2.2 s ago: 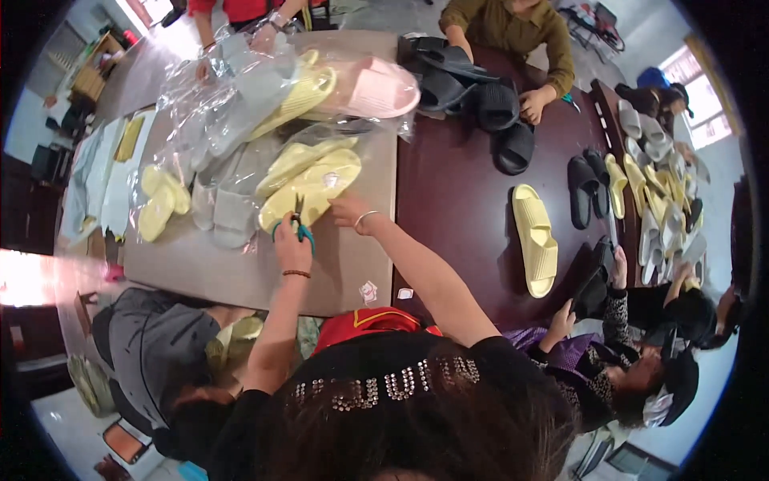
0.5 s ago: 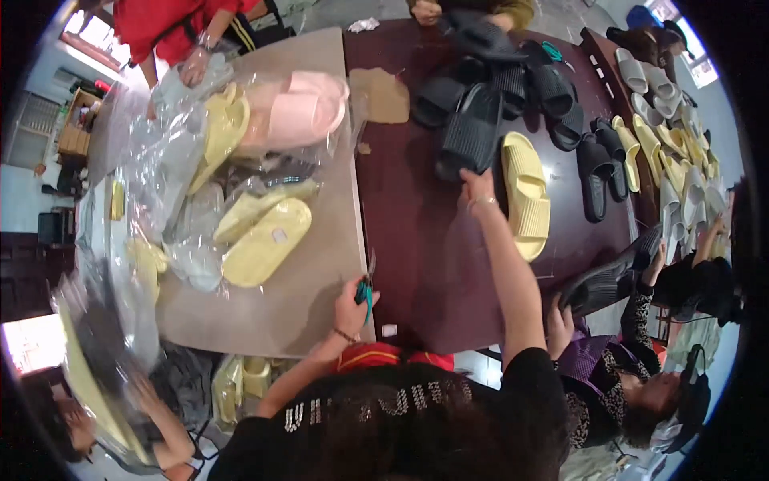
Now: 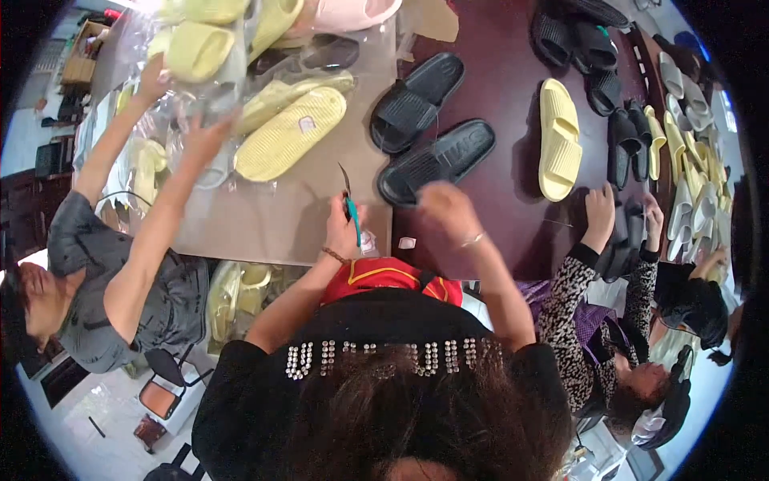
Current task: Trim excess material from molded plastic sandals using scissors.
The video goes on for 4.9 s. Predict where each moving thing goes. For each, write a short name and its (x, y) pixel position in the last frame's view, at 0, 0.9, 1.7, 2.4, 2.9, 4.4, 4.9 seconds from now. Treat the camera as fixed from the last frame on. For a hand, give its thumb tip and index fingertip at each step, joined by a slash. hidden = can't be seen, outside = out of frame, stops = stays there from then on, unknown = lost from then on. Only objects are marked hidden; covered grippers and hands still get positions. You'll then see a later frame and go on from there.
teal-handled scissors: (350, 204) (346, 165) (388, 219) (377, 206) (373, 216) (385, 224) (348, 173)
black slide sandal: (436, 162) (398, 199) (409, 175) (423, 167) (425, 165) (381, 174) (387, 219)
black slide sandal: (417, 102) (442, 176) (459, 172) (474, 160) (476, 158) (458, 176) (444, 189)
left hand: (361, 207)/(350, 196) (358, 165)/(348, 153) (397, 228)/(395, 209) (376, 211)/(369, 186) (367, 221)/(369, 191) (390, 232)/(405, 205) (348, 179)/(359, 148)
right hand: (423, 210)/(421, 203) (429, 192)/(437, 179) (435, 170)/(449, 168) (455, 177)/(456, 162) (462, 164)/(465, 149) (434, 211)/(433, 186) (430, 222)/(426, 199)

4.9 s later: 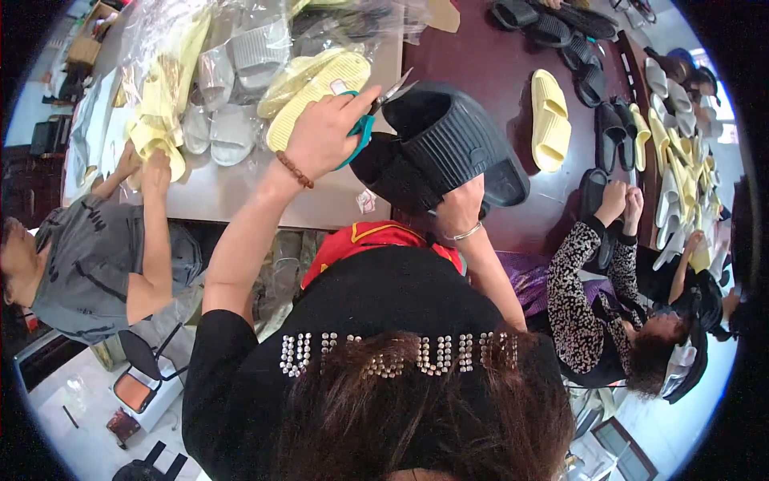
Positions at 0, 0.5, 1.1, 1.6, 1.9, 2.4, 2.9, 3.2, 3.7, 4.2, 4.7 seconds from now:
teal-handled scissors: (365, 115) (353, 127) (318, 117) (341, 170) (355, 178) (401, 159) (361, 142) (322, 159) (332, 166) (300, 153) (303, 164)
black slide sandal: (396, 174) (415, 195) (411, 176) (420, 189) (422, 173) (378, 131) (406, 161) (406, 172) stops
black slide sandal: (457, 142) (448, 152) (475, 130) (469, 153) (464, 145) (446, 124) (448, 135) (446, 149) (438, 154) stops
left hand: (364, 122)/(378, 91) (344, 128)/(367, 109) (323, 125)/(329, 100) (344, 176)/(343, 153) (363, 186)/(360, 162) (406, 161)/(425, 152) (368, 129)/(376, 112) (330, 151)/(331, 139) (341, 161)/(341, 149) (302, 142)/(305, 130) (311, 163)/(305, 148)
right hand: (440, 179)/(437, 154) (430, 203)/(436, 202) (440, 180)/(441, 175) (452, 180)/(453, 168) (456, 163)/(461, 150) (440, 154)/(444, 134) (441, 164)/(446, 153) (435, 161)/(447, 150) (442, 170)/(446, 165) (363, 217)/(350, 206) (433, 162)/(439, 156)

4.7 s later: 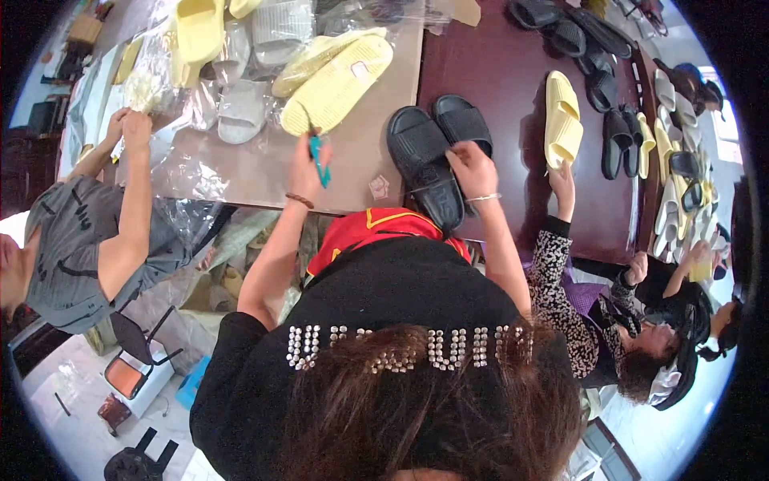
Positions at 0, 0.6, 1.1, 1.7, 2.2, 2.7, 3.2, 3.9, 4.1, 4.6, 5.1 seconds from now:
teal-handled scissors: (316, 148) (371, 182) (355, 190) (374, 190) (385, 202) (428, 138) (424, 149) (340, 119) (388, 136) (428, 156) (390, 180)
black slide sandal: (423, 164) (441, 146) (508, 104) (461, 151) (455, 188) (428, 184) (421, 191) (424, 139) (468, 135) (502, 140) (584, 154)
black slide sandal: (464, 135) (484, 123) (565, 100) (514, 140) (506, 183) (474, 167) (465, 185) (545, 123) (529, 116) (534, 119) (608, 133)
left hand: (325, 147)/(319, 132) (371, 183)/(372, 168) (352, 192)/(359, 174) (372, 194)/(380, 176) (383, 208)/(390, 193) (430, 140)/(436, 124) (428, 161)/(429, 140) (357, 123)/(355, 106) (403, 132)/(395, 119) (438, 149)/(436, 136) (396, 172)/(394, 159)
right hand: (450, 155)/(456, 149) (476, 146)/(483, 140) (532, 123)/(542, 112) (486, 154)/(493, 155) (470, 187)/(485, 183) (437, 172)/(451, 168) (460, 200)/(468, 198) (506, 157)/(528, 143) (482, 169)/(503, 150) (491, 160)/(503, 159) (594, 167)/(591, 163)

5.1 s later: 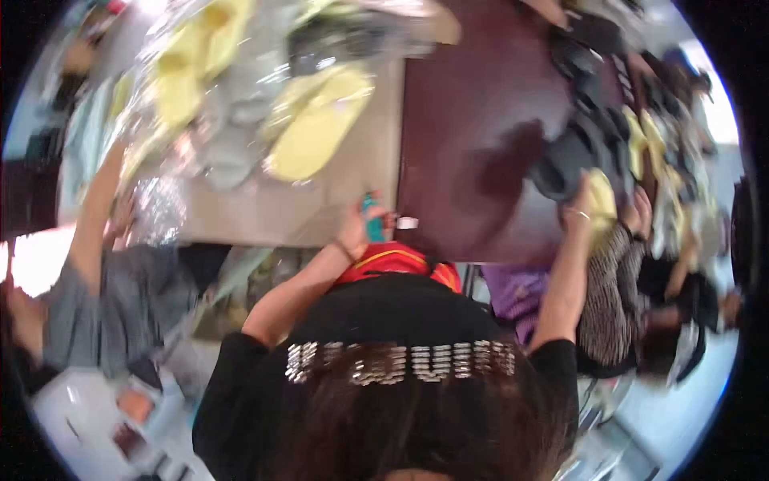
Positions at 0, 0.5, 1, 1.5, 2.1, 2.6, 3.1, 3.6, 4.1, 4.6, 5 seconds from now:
teal-handled scissors: (373, 216) (277, 189) (346, 207) (360, 201) (352, 196) (393, 220) (313, 233) (297, 177) (329, 210) (276, 211) (263, 184)
black slide sandal: (565, 162) (555, 140) stops
small white tag: (407, 222) (407, 222) (407, 222) (407, 222) (407, 222) (407, 222) (407, 222) (411, 218) (414, 214) (418, 211) (423, 214)
left hand: (377, 208)/(375, 195) (278, 188)/(261, 173) (344, 213)/(345, 192) (357, 208)/(361, 190) (347, 205)/(350, 179) (393, 230)/(390, 207) (322, 241)/(305, 224) (314, 176)/(302, 160) (341, 216)/(331, 200) (276, 217)/(268, 202) (267, 186)/(254, 181)
right hand: (577, 172)/(574, 168) (515, 148)/(520, 136) (404, 202)/(403, 193) (411, 199)/(413, 190) (429, 196)/(430, 185) (397, 228)/(394, 222) (398, 198)/(397, 190) (395, 205)/(385, 211) (392, 185)/(403, 164) (423, 184)/(417, 193) (317, 190)/(323, 171)

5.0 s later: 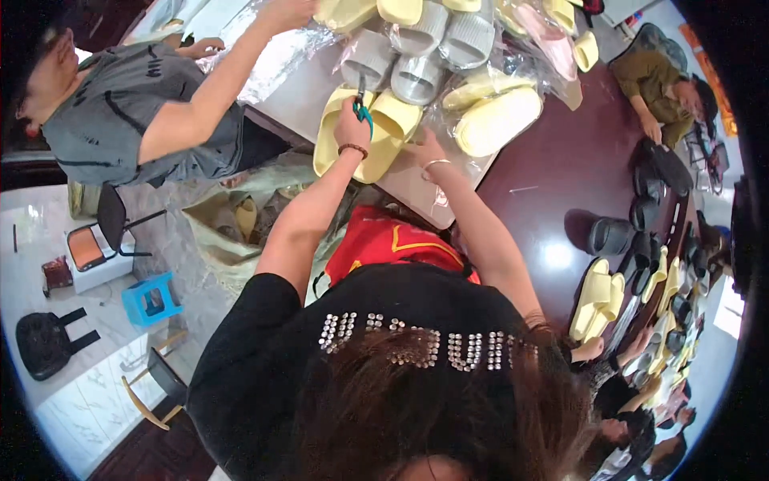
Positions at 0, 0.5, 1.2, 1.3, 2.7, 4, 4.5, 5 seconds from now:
teal-handled scissors: (361, 108) (316, 145) (438, 193) (430, 186) (403, 197) (439, 183) (433, 185) (452, 168)
yellow slide sandal: (336, 127) (325, 143) (475, 168) (473, 167) (451, 208) (491, 178) stops
yellow slide sandal: (387, 135) (375, 160) (498, 205) (499, 202) (485, 223) (515, 193) stops
left hand: (363, 112)/(355, 100) (334, 144)/(316, 128) (443, 192)/(452, 179) (435, 188)/(441, 174) (417, 193)/(418, 184) (454, 186)/(451, 174) (443, 193)/(440, 179) (457, 182)/(449, 158)
right hand: (403, 144)/(413, 134) (392, 171)/(411, 155) (491, 224)/(503, 217) (488, 224)/(497, 217) (466, 215)/(470, 216) (471, 224)/(477, 211) (497, 195)/(504, 193) (491, 221)/(491, 215)

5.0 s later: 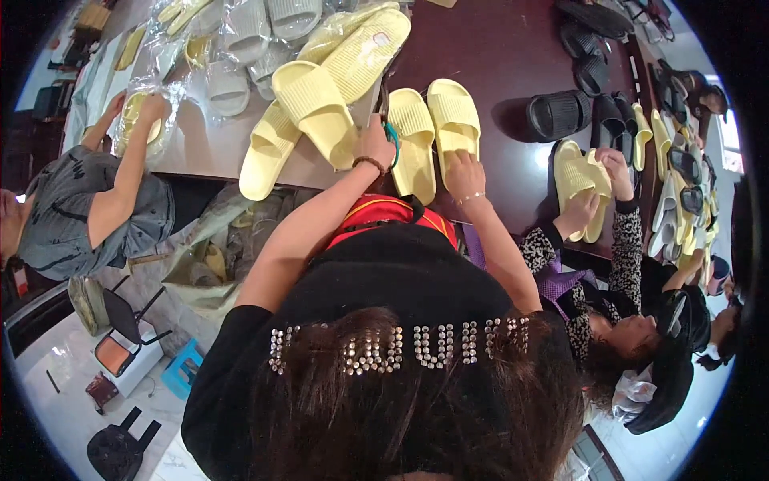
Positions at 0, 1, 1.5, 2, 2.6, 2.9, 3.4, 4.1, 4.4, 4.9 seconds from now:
teal-handled scissors: (388, 130) (392, 127) (389, 133) (437, 149) (437, 146) (438, 152) (428, 141) (383, 142) (384, 150) (388, 154)
yellow slide sandal: (454, 127) (454, 127) (454, 127) (454, 127) (454, 127) (454, 127) (454, 127) (462, 147) (462, 147) (462, 158)
left hand: (399, 141)/(380, 122) (392, 134)/(385, 118) (387, 141)/(383, 123) (434, 157)/(443, 134) (432, 157)/(438, 140) (432, 161)/(439, 142) (428, 154)/(431, 128) (393, 152)/(386, 129) (392, 159)/(384, 136) (395, 163)/(390, 140)
right hand: (453, 163)/(450, 157) (440, 137)/(459, 123) (441, 172)/(451, 152) (444, 172)/(447, 164) (445, 146)/(459, 136) (451, 147)/(456, 148) (429, 167)/(432, 163) (449, 144)/(454, 148) (431, 147)/(446, 153) (438, 150)/(450, 163)

